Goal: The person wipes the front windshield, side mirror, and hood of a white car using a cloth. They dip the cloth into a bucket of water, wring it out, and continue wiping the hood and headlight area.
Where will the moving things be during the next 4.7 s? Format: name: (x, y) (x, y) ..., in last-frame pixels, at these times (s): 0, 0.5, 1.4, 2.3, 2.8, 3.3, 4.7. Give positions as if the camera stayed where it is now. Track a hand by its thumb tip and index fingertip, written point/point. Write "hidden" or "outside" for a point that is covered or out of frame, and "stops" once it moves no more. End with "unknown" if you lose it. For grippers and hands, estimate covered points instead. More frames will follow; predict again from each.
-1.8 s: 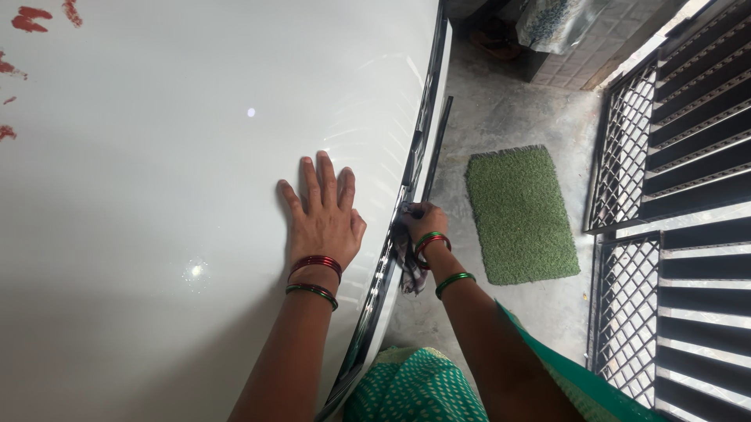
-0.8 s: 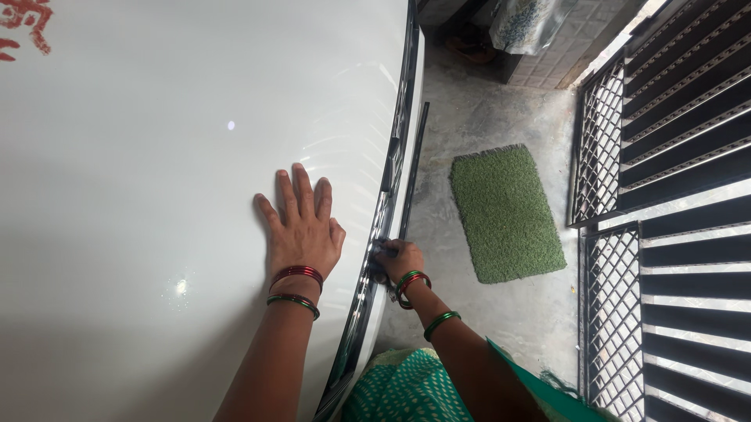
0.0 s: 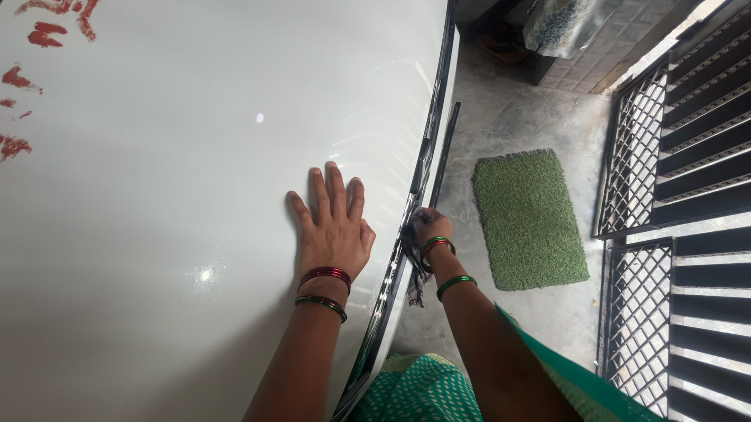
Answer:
dark checkered cloth: (412, 246) (410, 254) (414, 243) (412, 248) (414, 244) (407, 252) (401, 282)
right hand: (415, 218)/(420, 214) (405, 247)/(411, 232) (410, 234)/(415, 221) (409, 230)/(411, 222) (413, 225)/(415, 213) (401, 256)/(408, 238) (402, 267)/(414, 271)

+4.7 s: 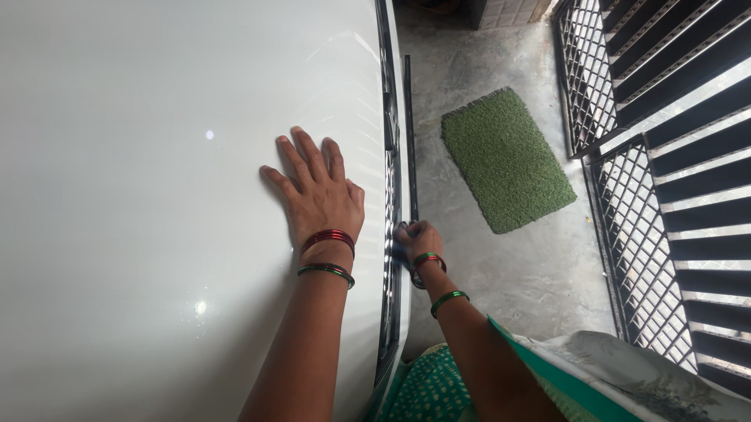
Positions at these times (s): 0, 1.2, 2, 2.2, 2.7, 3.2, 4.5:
dark checkered cloth: (402, 246) (404, 248) (402, 238) (404, 234) (402, 236) (402, 242) (400, 276)
right hand: (399, 231)/(411, 232) (397, 243)/(406, 242) (399, 221)/(409, 223) (404, 211)/(413, 220) (400, 217)/(408, 217) (396, 239)/(398, 227) (399, 284)/(396, 270)

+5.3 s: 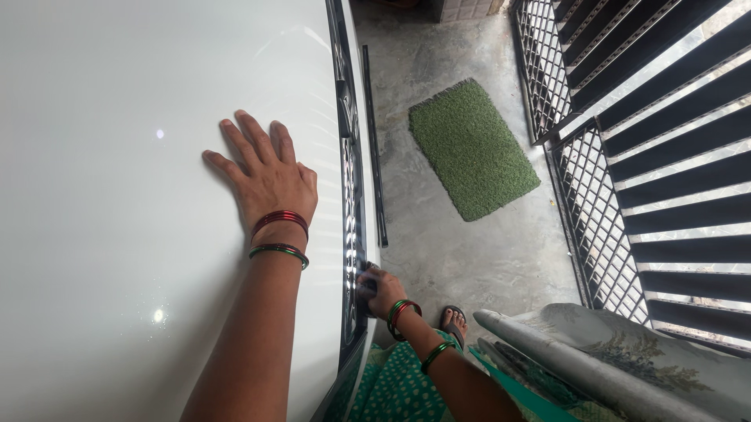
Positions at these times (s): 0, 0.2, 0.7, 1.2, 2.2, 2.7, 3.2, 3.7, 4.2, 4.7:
dark checkered cloth: (367, 285) (369, 277) (367, 279) (365, 310) (372, 307) (369, 307) (372, 253) (375, 247) (363, 184) (369, 201)
right hand: (362, 292)/(361, 285) (366, 276)/(364, 267) (367, 289)/(360, 272) (360, 308)/(363, 297) (360, 316)/(377, 298) (364, 309)/(379, 296) (367, 259)/(370, 248) (352, 272)/(350, 234) (355, 215)/(344, 178) (356, 193)/(342, 149)

